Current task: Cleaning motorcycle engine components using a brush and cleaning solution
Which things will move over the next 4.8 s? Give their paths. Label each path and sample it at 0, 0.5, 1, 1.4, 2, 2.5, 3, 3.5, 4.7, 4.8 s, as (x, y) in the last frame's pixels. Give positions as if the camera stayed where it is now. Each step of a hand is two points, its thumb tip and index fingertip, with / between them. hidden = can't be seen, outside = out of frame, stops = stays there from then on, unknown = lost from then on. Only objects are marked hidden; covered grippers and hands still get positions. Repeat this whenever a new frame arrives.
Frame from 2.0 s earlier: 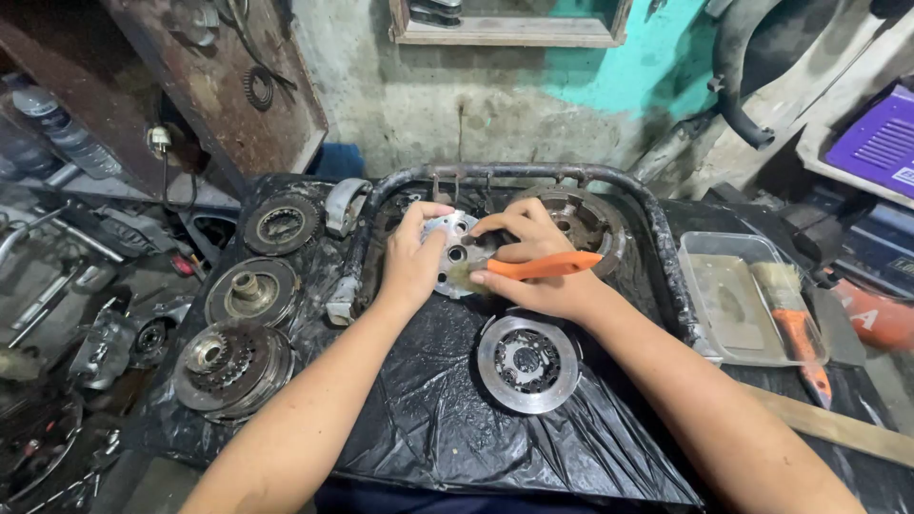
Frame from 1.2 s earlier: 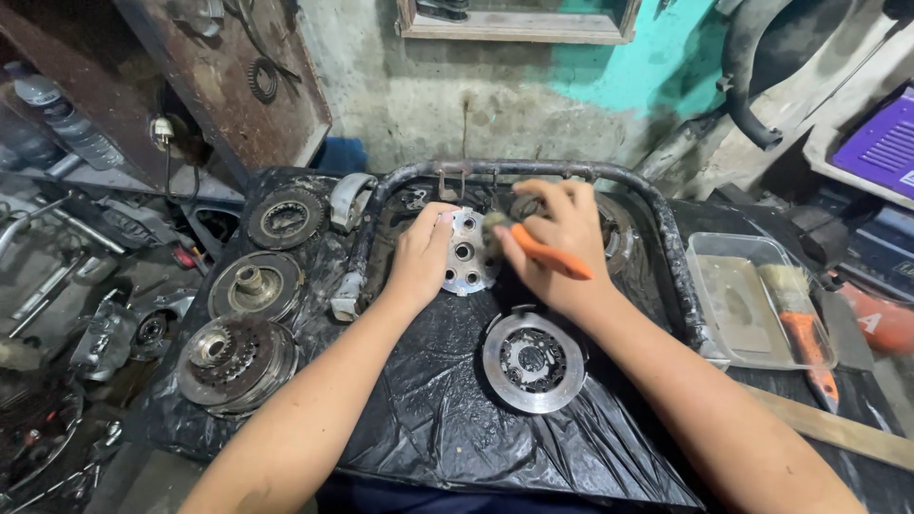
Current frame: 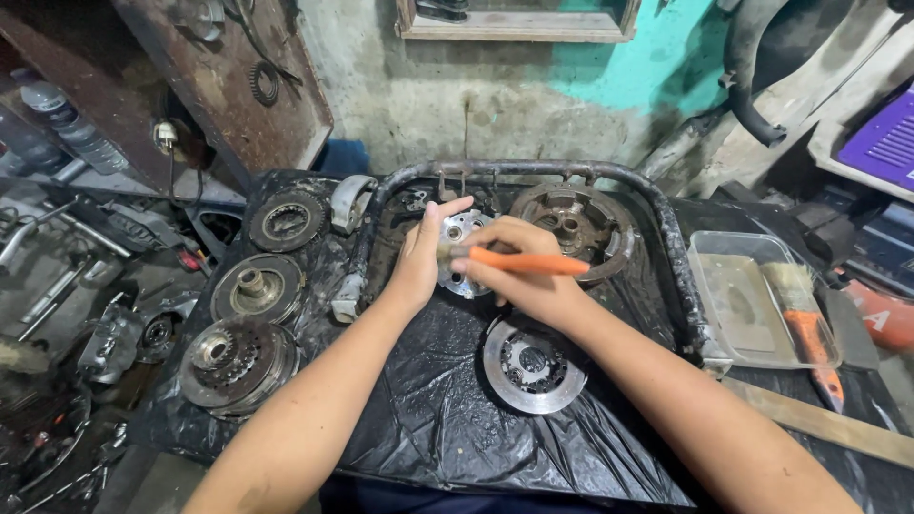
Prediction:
orange-handled paintbrush: (508, 263) (496, 267) (541, 222) (520, 260) (526, 253) (541, 243) (582, 222) (542, 227) (512, 232) (508, 230)
perforated metal disc with hub shaft: (464, 254) (464, 255) (468, 256) (464, 255) (468, 255) (465, 255) (473, 251) (480, 266) (471, 276) (471, 274)
left hand: (429, 206)/(471, 201) (432, 206)/(473, 203) (434, 206)/(475, 202) (435, 207)/(472, 202) (472, 261)/(480, 205) (463, 256)/(452, 227) (466, 248)/(467, 256) (465, 294)/(483, 269) (475, 277)/(477, 257) (476, 280)/(470, 257)
right hand: (461, 264)/(463, 247) (454, 261)/(467, 238) (512, 218)/(519, 202) (475, 272)/(467, 260) (488, 252)/(494, 245) (508, 228)/(509, 220) (533, 193)/(530, 186) (516, 223)/(523, 206) (501, 251)/(518, 248) (500, 249)/(511, 242)

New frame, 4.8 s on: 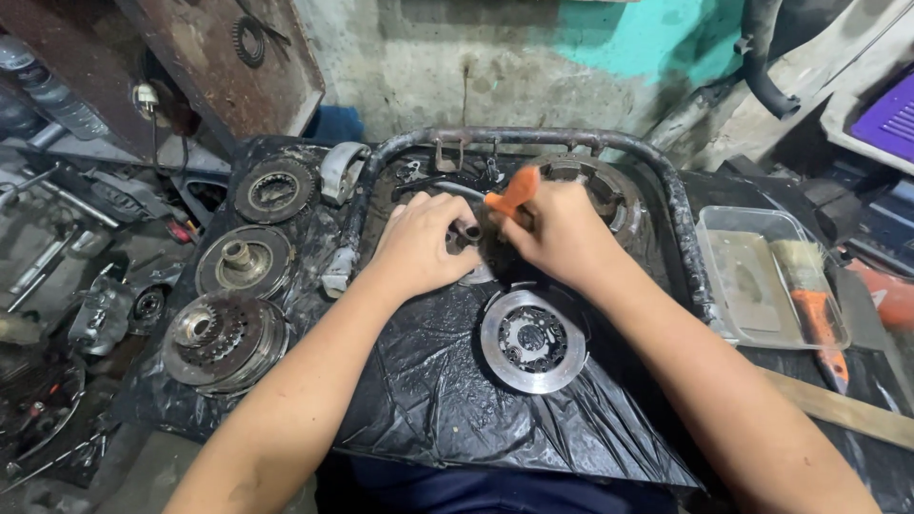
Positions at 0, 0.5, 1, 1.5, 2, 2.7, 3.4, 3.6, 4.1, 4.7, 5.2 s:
orange-handled paintbrush: (508, 201) (526, 194) (552, 187) (552, 201) (548, 203) (558, 199) (561, 206) (558, 209) (497, 241) (518, 236) (478, 253)
perforated metal disc with hub shaft: (468, 248) (467, 251) (468, 251) (469, 250) (467, 255) (465, 236) (450, 219) (444, 207) (454, 220) (448, 215) (458, 212)
left hand: (474, 255)/(468, 230) (478, 260)/(472, 229) (482, 251)/(468, 227) (500, 262)/(463, 209) (496, 276)/(439, 213) (497, 263)/(476, 208) (435, 187)/(437, 157) (414, 176)/(429, 150) (388, 171)/(444, 159) (404, 170)/(439, 162) (395, 169)/(457, 163)
right hand: (499, 222)/(511, 215) (507, 208)/(523, 217) (514, 188)/(518, 181) (512, 196)/(520, 190) (511, 200)/(518, 191) (524, 194)/(528, 189) (525, 194)/(527, 193) (523, 196)/(527, 181) (461, 240)/(452, 217) (490, 233)/(492, 224) (459, 253)/(444, 224)

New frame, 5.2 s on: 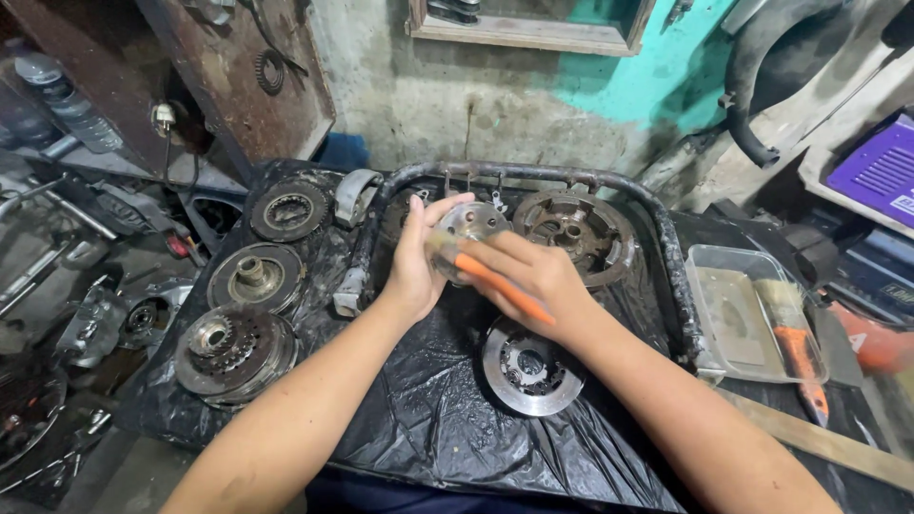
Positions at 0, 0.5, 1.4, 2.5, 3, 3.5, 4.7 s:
orange-handled paintbrush: (488, 278) (523, 258) (532, 239) (493, 286) (513, 252) (509, 282) (470, 298)
perforated metal disc with hub shaft: (467, 240) (450, 230) (454, 234) (449, 231) (462, 248) (454, 237) (460, 239)
left hand: (411, 198)/(467, 195) (372, 193)/(435, 183) (379, 194)/(438, 186) (422, 204)/(436, 187) (439, 209)/(474, 206) (432, 205)/(441, 197) (433, 208)/(448, 202)
right hand: (471, 278)/(458, 251) (496, 257)/(494, 244) (509, 233)/(506, 222) (470, 285)/(466, 273) (492, 251)/(487, 236) (489, 289)/(489, 280) (460, 293)/(453, 274)

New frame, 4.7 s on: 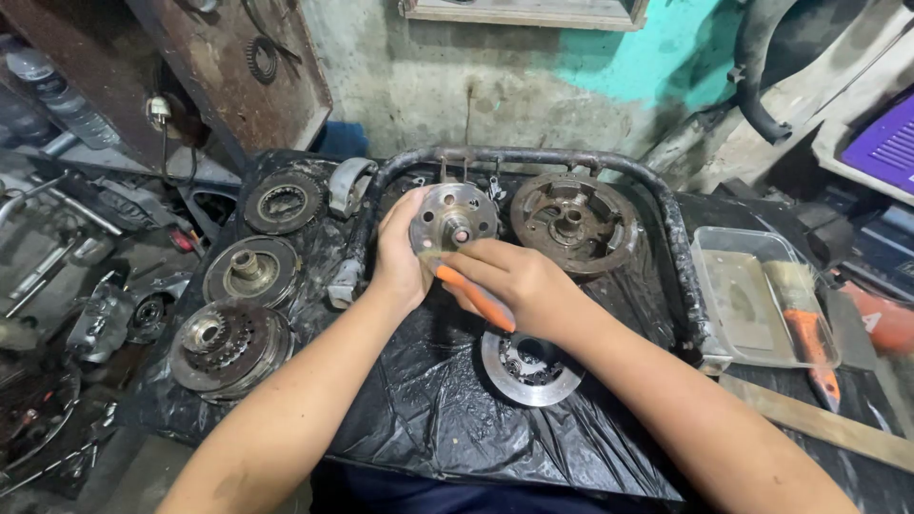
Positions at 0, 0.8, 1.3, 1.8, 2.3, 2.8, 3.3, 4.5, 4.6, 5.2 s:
orange-handled paintbrush: (463, 287) (526, 228) (472, 279) (516, 230) (508, 274) (468, 292) (486, 275) (555, 246) (553, 246) (565, 246)
left hand: (425, 195)/(441, 188) (423, 188)/(458, 185) (410, 183)/(450, 185) (438, 196)/(459, 184) (445, 206)/(454, 185) (439, 200)/(465, 182) (448, 207)/(480, 186) (449, 231)/(472, 183) (446, 234)/(472, 184) (448, 235)/(478, 190)
right hand: (452, 282)/(444, 263) (494, 234)/(493, 215) (451, 275)/(441, 256) (495, 233)/(494, 217) (477, 279)/(487, 270) (464, 277)/(459, 259) (460, 265)/(456, 242) (509, 232)/(522, 223) (506, 236)/(529, 228) (514, 249)/(541, 262)

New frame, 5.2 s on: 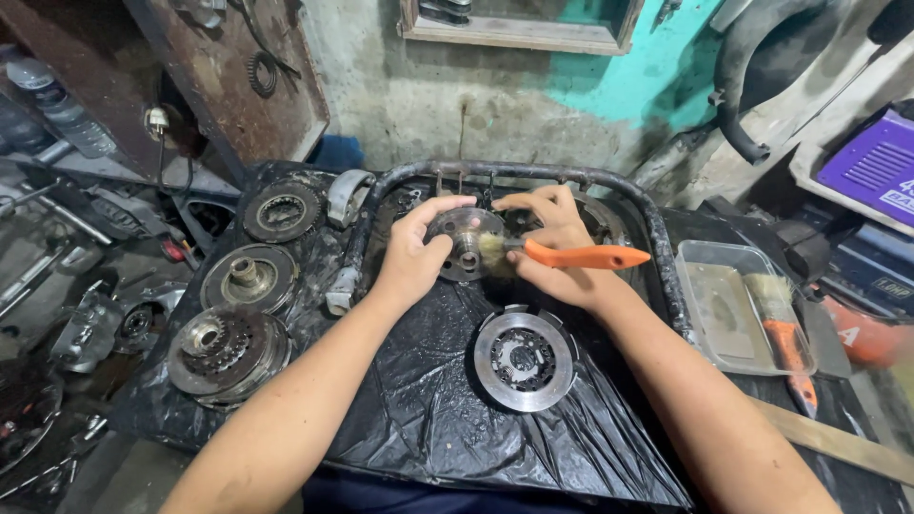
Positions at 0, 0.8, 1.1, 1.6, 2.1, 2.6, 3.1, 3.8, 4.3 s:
orange-handled paintbrush: (557, 256) (564, 237) (564, 236) (565, 233) (567, 235) (564, 266) (555, 283) (552, 275) (547, 258)
left hand: (445, 244)/(475, 202) (446, 248)/(480, 204) (446, 248)/(480, 204) (449, 251)/(483, 204) (459, 253)/(487, 206) (478, 239)/(486, 218) (481, 240)/(482, 226) (476, 238)/(473, 229) (463, 241)/(479, 235)
right hand: (508, 258)/(534, 270) (514, 229)/(532, 262) (516, 222)/(530, 259) (520, 217)/(519, 251) (518, 218)/(536, 258) (511, 244)/(526, 266) (506, 267)/(528, 271) (504, 257)/(524, 267) (500, 244)/(529, 264)

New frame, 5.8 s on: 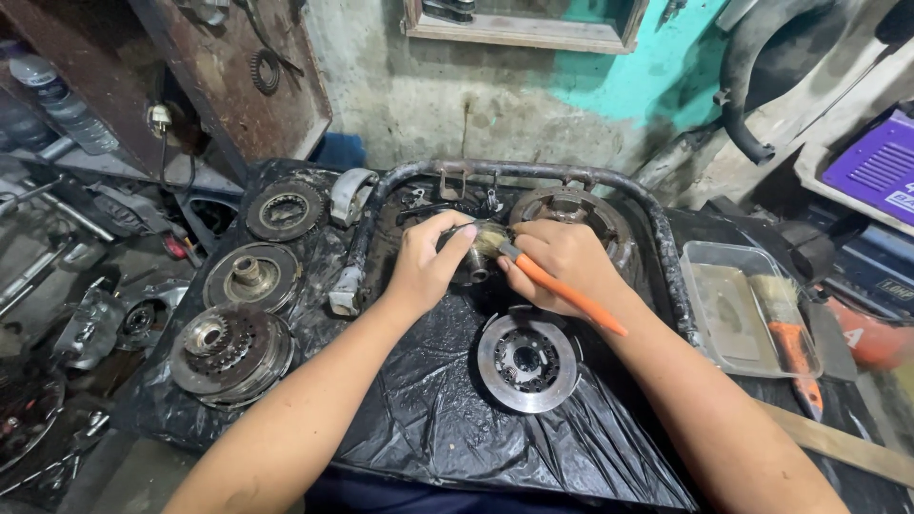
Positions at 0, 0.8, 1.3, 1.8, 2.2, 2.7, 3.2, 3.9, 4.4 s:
orange-handled paintbrush: (543, 278) (508, 291) (499, 304) (531, 256) (493, 301) (510, 292) (530, 256) (493, 301) (505, 301)
left hand: (471, 228)/(480, 235) (433, 211)/(485, 230) (437, 201)/(469, 204) (434, 196)/(468, 198) (437, 206)/(478, 201) (428, 195)/(468, 195) (453, 214)/(472, 201) (422, 201)/(486, 206) (411, 196)/(468, 201)
right hand: (503, 260)/(529, 266) (466, 266)/(498, 258) (461, 278)/(483, 273) (493, 227)/(532, 241) (448, 279)/(482, 276) (474, 279)/(503, 275) (491, 237)/(529, 247) (447, 280)/(486, 283) (469, 281)/(496, 277)

